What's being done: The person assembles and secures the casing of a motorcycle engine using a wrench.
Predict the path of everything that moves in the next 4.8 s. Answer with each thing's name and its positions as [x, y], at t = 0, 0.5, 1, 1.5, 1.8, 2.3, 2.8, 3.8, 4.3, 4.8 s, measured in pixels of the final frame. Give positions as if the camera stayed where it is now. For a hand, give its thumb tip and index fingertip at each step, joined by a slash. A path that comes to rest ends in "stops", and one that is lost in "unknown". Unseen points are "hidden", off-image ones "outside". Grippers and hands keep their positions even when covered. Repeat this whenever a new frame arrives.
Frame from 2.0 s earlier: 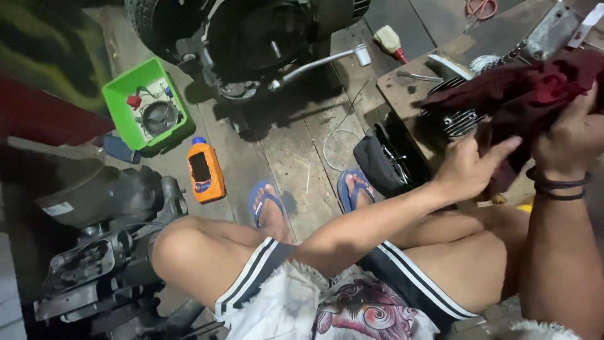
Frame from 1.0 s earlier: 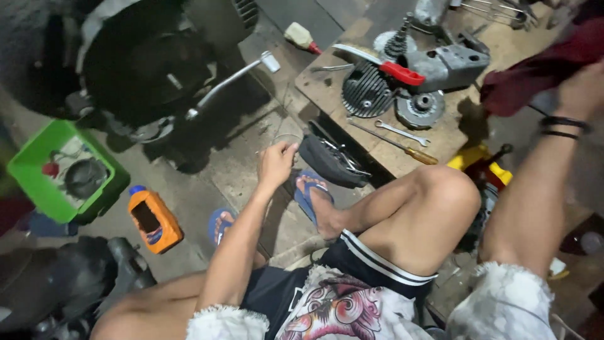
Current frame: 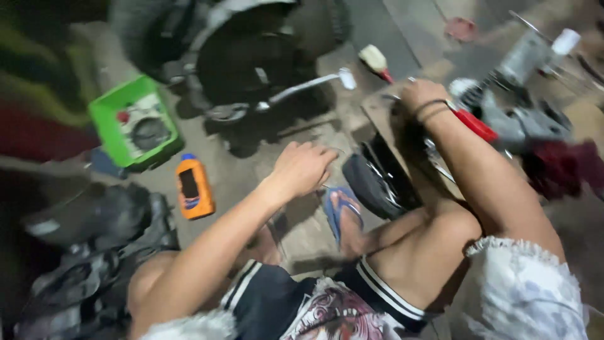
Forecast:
small silver wrench: [394, 95] [407, 80] [239, 102] [152, 140] [171, 137] [181, 141] [174, 138] [195, 141] [196, 135] [182, 140]
left hand: [326, 172]/[329, 160] [226, 203]/[225, 180] [161, 235]/[158, 211] [159, 236]/[157, 211] [155, 237]/[155, 211] [161, 238]/[158, 210] stops
right hand: [409, 93]/[411, 97] [417, 79]/[423, 84] [248, 102]/[251, 98] [157, 151]/[154, 145] [177, 150]/[175, 147] [182, 146]/[188, 140] [174, 143]/[180, 140] [193, 143]/[202, 139] [195, 141]/[204, 136] [183, 144]/[192, 140]

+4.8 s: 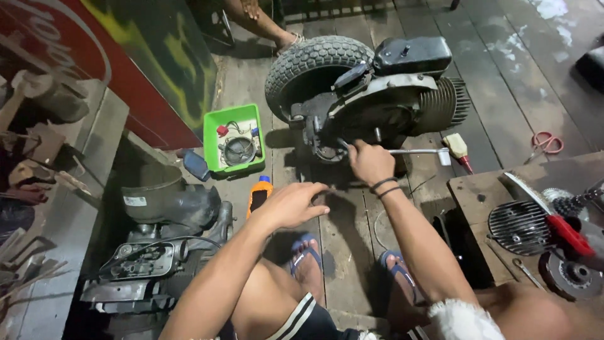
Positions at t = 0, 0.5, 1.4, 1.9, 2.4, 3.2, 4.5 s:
small silver wrench: [345, 145] [339, 143] [391, 147] [389, 145] [395, 145] [390, 145] [368, 156]
right hand: [353, 149]/[357, 149] [344, 146]/[348, 146] [394, 150]/[400, 155] [391, 147]/[398, 150] [398, 146]/[404, 151] [394, 148]/[397, 152] [369, 157]/[371, 162]

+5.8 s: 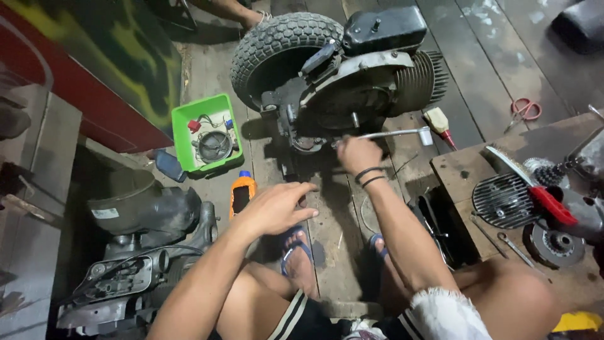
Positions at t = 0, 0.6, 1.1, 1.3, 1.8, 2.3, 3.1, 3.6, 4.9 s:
small silver wrench: [340, 141] [327, 137] [324, 138] [313, 123] [310, 120] [324, 138] [351, 138] [341, 137] [354, 146]
left hand: [310, 211]/[311, 188] [311, 211]/[311, 185] [313, 210]/[315, 184] [313, 211]/[314, 185] [310, 210]/[309, 184] [310, 211]/[309, 185] [306, 209]/[306, 185] [317, 209]/[317, 184] [321, 205]/[321, 180]
right hand: [342, 146]/[346, 147] [331, 140]/[336, 142] [327, 140]/[330, 146] [317, 126]/[317, 133] [315, 122]/[315, 130] [329, 143]/[332, 148] [351, 143]/[353, 140] [343, 138]/[348, 138] [360, 151]/[363, 152]

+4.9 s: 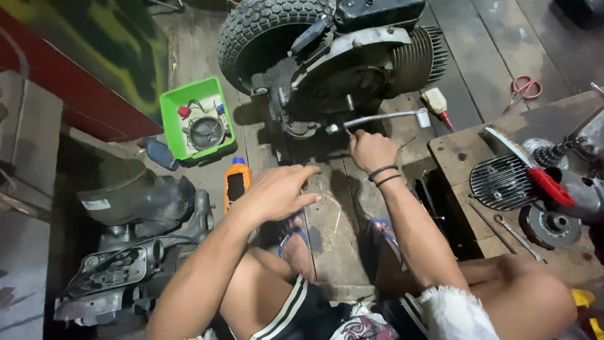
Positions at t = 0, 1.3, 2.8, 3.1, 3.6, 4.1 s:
small silver wrench: [349, 133] [364, 114] [358, 117] stops
right hand: [355, 138]/[358, 139] [367, 117]/[370, 117] [356, 118]/[366, 125] [360, 121]/[356, 115] [364, 125]/[357, 118] [365, 122]/[355, 117]

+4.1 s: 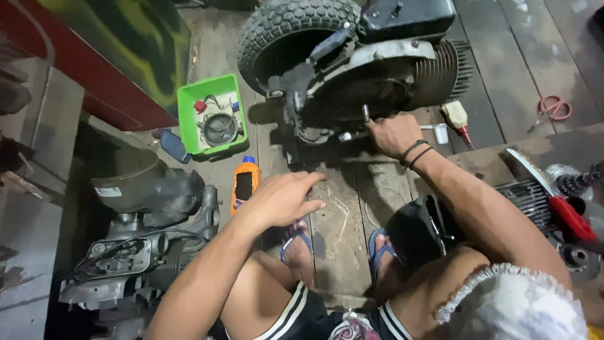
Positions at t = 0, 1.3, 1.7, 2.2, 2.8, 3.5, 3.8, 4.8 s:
small silver wrench: [370, 123] [370, 121] [371, 119] [371, 119] [367, 125] [397, 124] [444, 107] [409, 157]
left hand: [320, 204]/[319, 179] [314, 204]/[315, 177] [314, 202]/[313, 178] [317, 205]/[317, 179] [321, 206]/[320, 180] [329, 203]/[330, 174] [330, 201]/[332, 174] [332, 202]/[335, 174]
right hand: [381, 129]/[371, 123] [381, 127]/[376, 126] [377, 126]/[384, 135] [370, 127]/[377, 127] [370, 132]/[374, 137] [402, 136]/[402, 131] [446, 121]/[454, 128] [409, 163]/[411, 161]

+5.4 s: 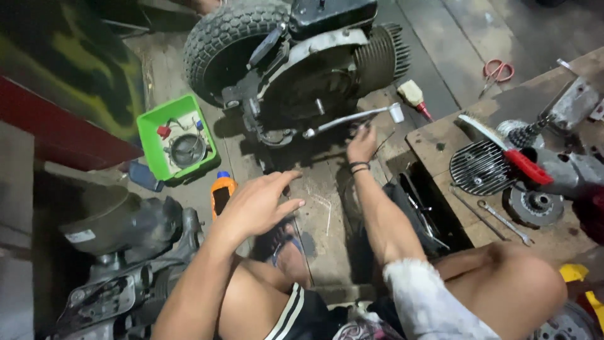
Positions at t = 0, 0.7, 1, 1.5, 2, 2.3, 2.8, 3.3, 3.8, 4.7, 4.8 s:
right hand: [362, 126]/[370, 123] [358, 124]/[358, 120] [359, 124]/[358, 121] [338, 134]/[335, 128] [333, 135]/[331, 130] [331, 136]/[330, 131] [337, 133]/[337, 129] [335, 133]/[334, 130] [338, 135]/[337, 130] [334, 137]/[332, 133] [320, 139]/[321, 137]

